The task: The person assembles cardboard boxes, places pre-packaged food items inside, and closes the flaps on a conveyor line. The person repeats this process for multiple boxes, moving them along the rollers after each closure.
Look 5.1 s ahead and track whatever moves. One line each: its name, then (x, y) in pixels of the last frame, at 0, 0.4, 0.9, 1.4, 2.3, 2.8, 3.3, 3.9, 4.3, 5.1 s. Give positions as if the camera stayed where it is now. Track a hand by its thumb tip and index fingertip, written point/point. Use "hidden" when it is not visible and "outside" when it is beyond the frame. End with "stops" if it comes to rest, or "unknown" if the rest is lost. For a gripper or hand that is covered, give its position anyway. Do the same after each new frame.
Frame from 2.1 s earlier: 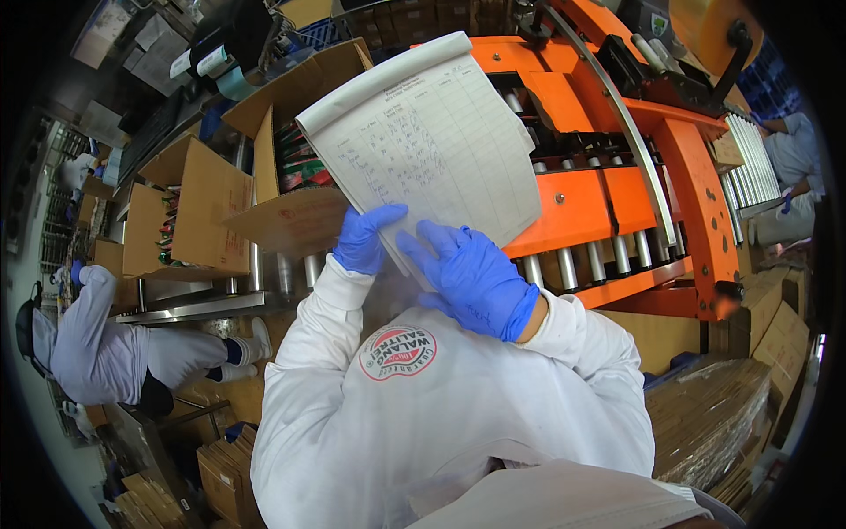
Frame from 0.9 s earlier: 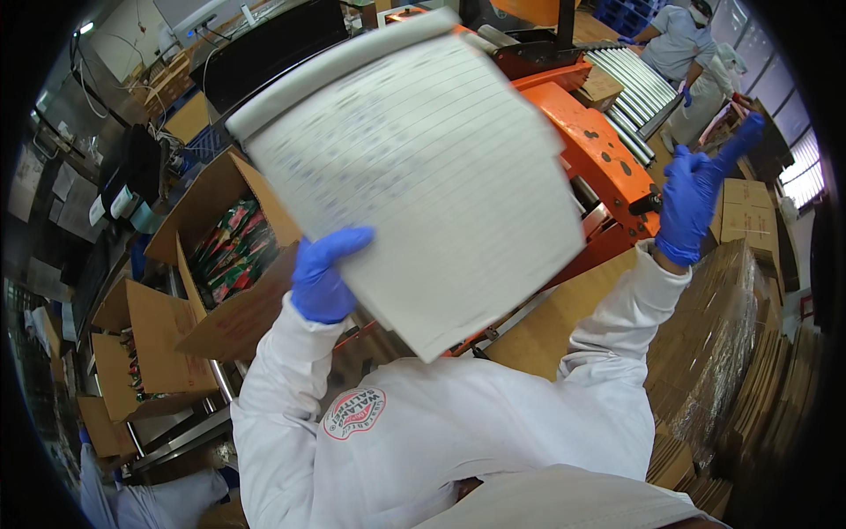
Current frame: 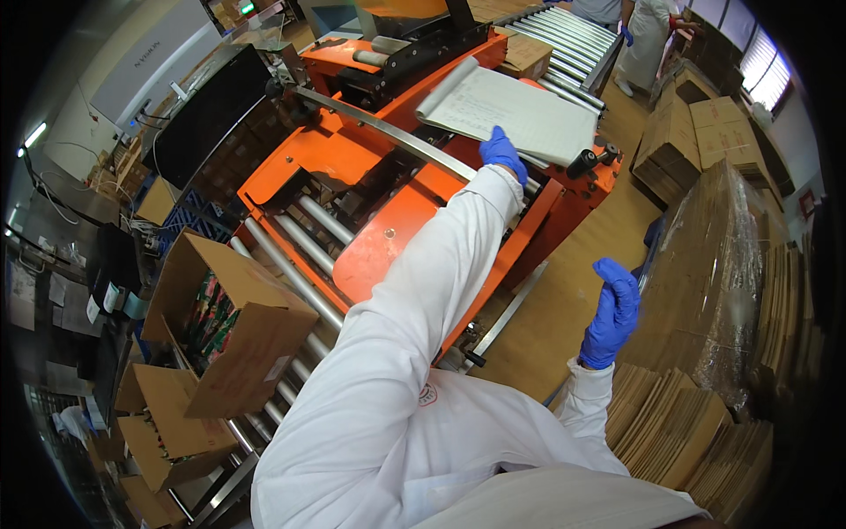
cardboard box of food packs: (225, 324) (225, 324) (225, 324) (229, 318) (224, 326) (241, 323) (243, 337) (256, 319) (247, 325) (234, 328)
left hand: (490, 122)/(498, 122) (531, 309)/(533, 295) (190, 352)/(173, 335) (243, 311)/(215, 293) (169, 276)/(159, 260) (200, 287)/(200, 289) (203, 269)/(213, 269) (228, 253)/(231, 250) (233, 250)/(232, 251) (216, 366)/(192, 347)
right hand: (606, 288)/(603, 269) (598, 253)/(593, 193) (257, 247)/(246, 238) (229, 298)/(219, 297) (225, 350)/(210, 305) (228, 337)/(217, 296) (226, 346)/(214, 308) (236, 315)/(223, 300) (265, 318)/(247, 293) (230, 309)/(223, 283)

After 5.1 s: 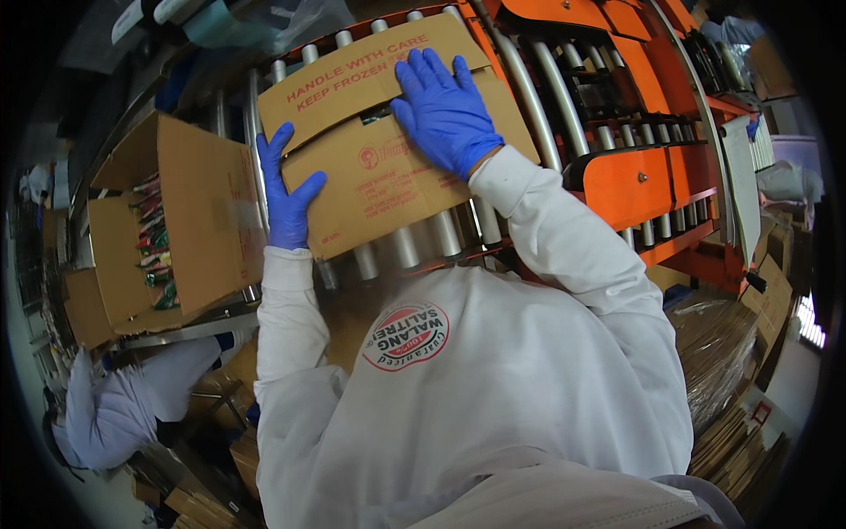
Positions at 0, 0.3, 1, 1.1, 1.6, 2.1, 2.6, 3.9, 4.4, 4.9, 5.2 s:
cardboard box of food packs: (390, 132) (431, 109) (601, 78) (616, 83) (672, 115) hidden hidden hidden hidden hidden hidden
cardboard box of food packs: (174, 225) (174, 225) (174, 225) (174, 225) (161, 235) (311, 142) (382, 124) (363, 159) (359, 135) (354, 131) (358, 140)
white barcode label: (176, 8) (176, 8) (176, 8) (176, 8) (176, 8) (176, 8) (176, 8) (428, 245) hidden hidden hidden
left hand: (325, 176)/(289, 127) (375, 137)/(352, 91) (567, 83)/(568, 52) (566, 120)/(575, 85) (201, 243)/(191, 241) (407, 339)/(400, 324) (237, 73)/(237, 60) (285, 306)/(314, 293) (352, 268)/(354, 254) (391, 286)/(368, 198) (367, 161)/(335, 86)
right hand: (398, 103)/(405, 63) (447, 77)/(462, 45) (560, 104)/(592, 75) (588, 104)/(622, 79) (645, 108)/(643, 79) (313, 12)/outside outside (462, 280)/(423, 280) (451, 258)/(429, 240) (395, 193)/(342, 94) (357, 91)/(338, 44)

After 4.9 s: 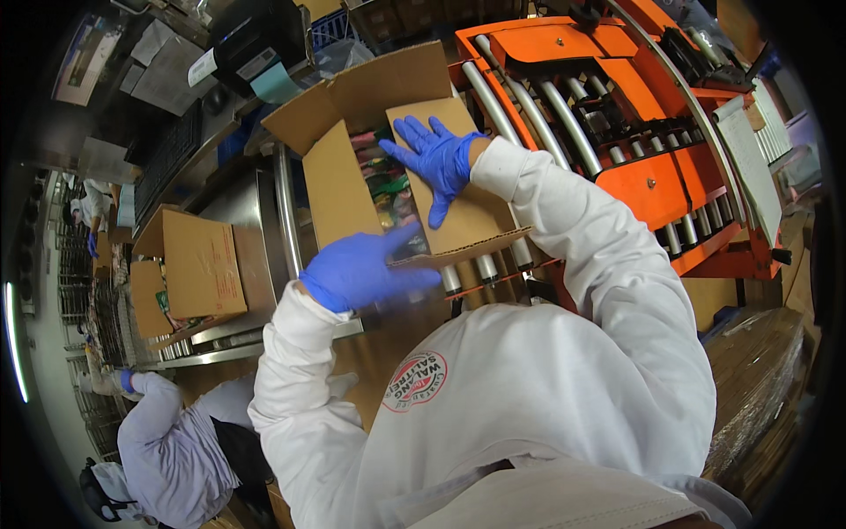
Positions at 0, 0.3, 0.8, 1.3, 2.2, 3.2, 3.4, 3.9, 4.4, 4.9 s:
cardboard box of food packs: (397, 172) (402, 180) (402, 199) (393, 199) (569, 112) hidden hidden hidden hidden hidden
cardboard box of food packs: (188, 271) (188, 271) (188, 271) (188, 271) (188, 271) (169, 290) (161, 287) (279, 217) (412, 164) (402, 176)
left hand: (427, 285)/(409, 220) (408, 195)/(378, 136) (357, 161)/(347, 151) (345, 236)/(313, 196) (538, 127)/(515, 98) (189, 285)/(179, 293) (199, 234)/(202, 246) (413, 240)/(403, 231) (283, 160)/(284, 151) (306, 94)/(305, 89)
right hand: (433, 221)/(385, 142) (395, 137)/(377, 102) (347, 168)/(356, 125) (395, 201)/(394, 170) (547, 122)/(557, 90) (646, 124)/(647, 92) (652, 132)/(649, 95) (393, 45)/(385, 31) (421, 36)/(442, 40) (261, 36)/(269, 54)

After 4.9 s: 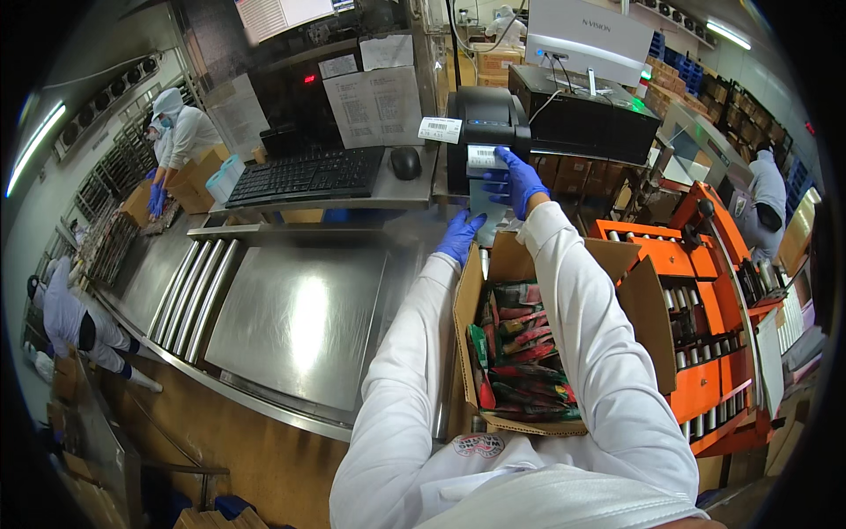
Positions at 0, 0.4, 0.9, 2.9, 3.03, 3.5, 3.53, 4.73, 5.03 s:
white barcode label: (486, 159) (487, 158) (618, 454) hidden hidden hidden hidden hidden hidden
left hand: (484, 217)/(475, 208) (457, 261)/(456, 259) (433, 407)/(445, 411) (501, 437)/(503, 425) (528, 409)/(529, 387) (524, 414)/(528, 399) (524, 415)/(528, 400) (523, 420)/(531, 410) (524, 419)/(531, 409)
right hand: (499, 144)/(485, 162) (490, 152)/(493, 159) (633, 479)/(617, 468) (656, 440)/(649, 440) (599, 463)/(593, 456) (588, 451)/(586, 444) (595, 448)/(594, 442) (590, 441)/(597, 427) (591, 439)/(594, 423)

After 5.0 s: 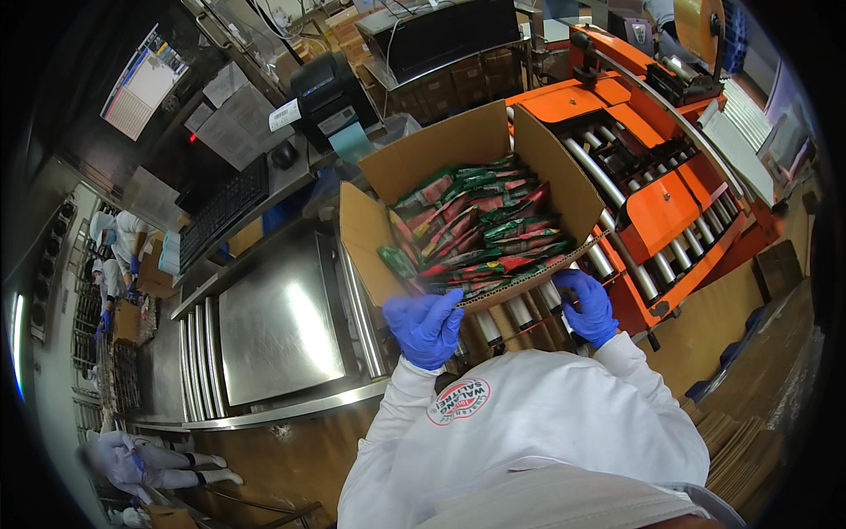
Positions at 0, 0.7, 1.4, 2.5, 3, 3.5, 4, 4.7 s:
left hand: (460, 305)/(458, 292) (460, 305)/(454, 291) (460, 304)/(456, 289) (462, 302)/(456, 289) (463, 303)/(456, 289) (460, 300)/(456, 287) (462, 302)/(455, 288) (341, 300)/(308, 281)
right hand: (567, 300)/(557, 283) (564, 312)/(551, 300) (591, 283)/(579, 269) (564, 313)/(551, 307) (612, 250)/(620, 241) (564, 223)/(584, 238) (567, 224)/(585, 240) (625, 173)/(622, 136)

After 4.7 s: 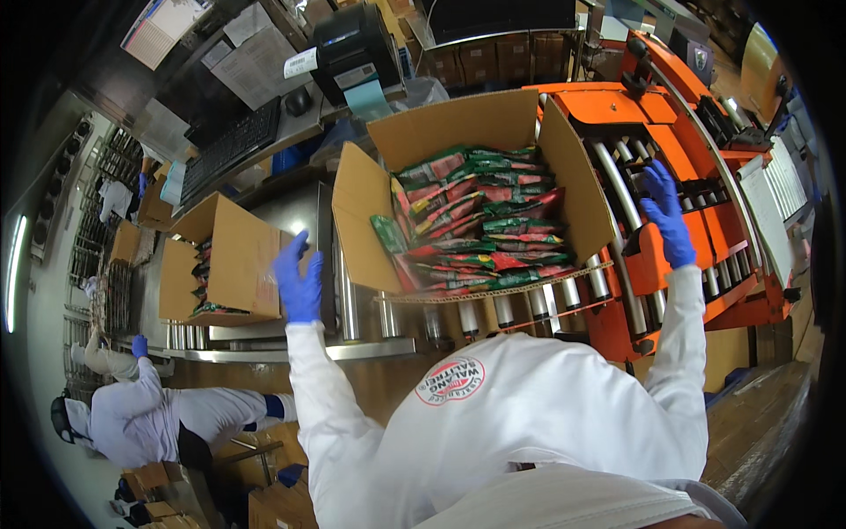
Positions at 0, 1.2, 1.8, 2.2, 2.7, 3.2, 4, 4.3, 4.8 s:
cardboard box of food packs: (473, 205) (478, 232) (475, 217) (472, 220) (473, 225) (476, 226) (465, 230) (433, 195) (461, 225)
left hand: (326, 262)/(297, 238) (466, 216)/(443, 166) (508, 296)/(460, 209) (480, 194)/(438, 159) (431, 171)/(423, 161) (437, 183)/(431, 177) (363, 228)/(381, 230) (328, 218)/(341, 220) (392, 259)/(379, 230)
right hand: (646, 201)/(653, 161) (487, 253)/(455, 191) (458, 229)/(437, 193) (441, 110)/(429, 79) (447, 185)/(458, 154) (490, 191)/(490, 167) (539, 178)/(550, 164) (557, 174)/(555, 152) (542, 173)/(543, 150)

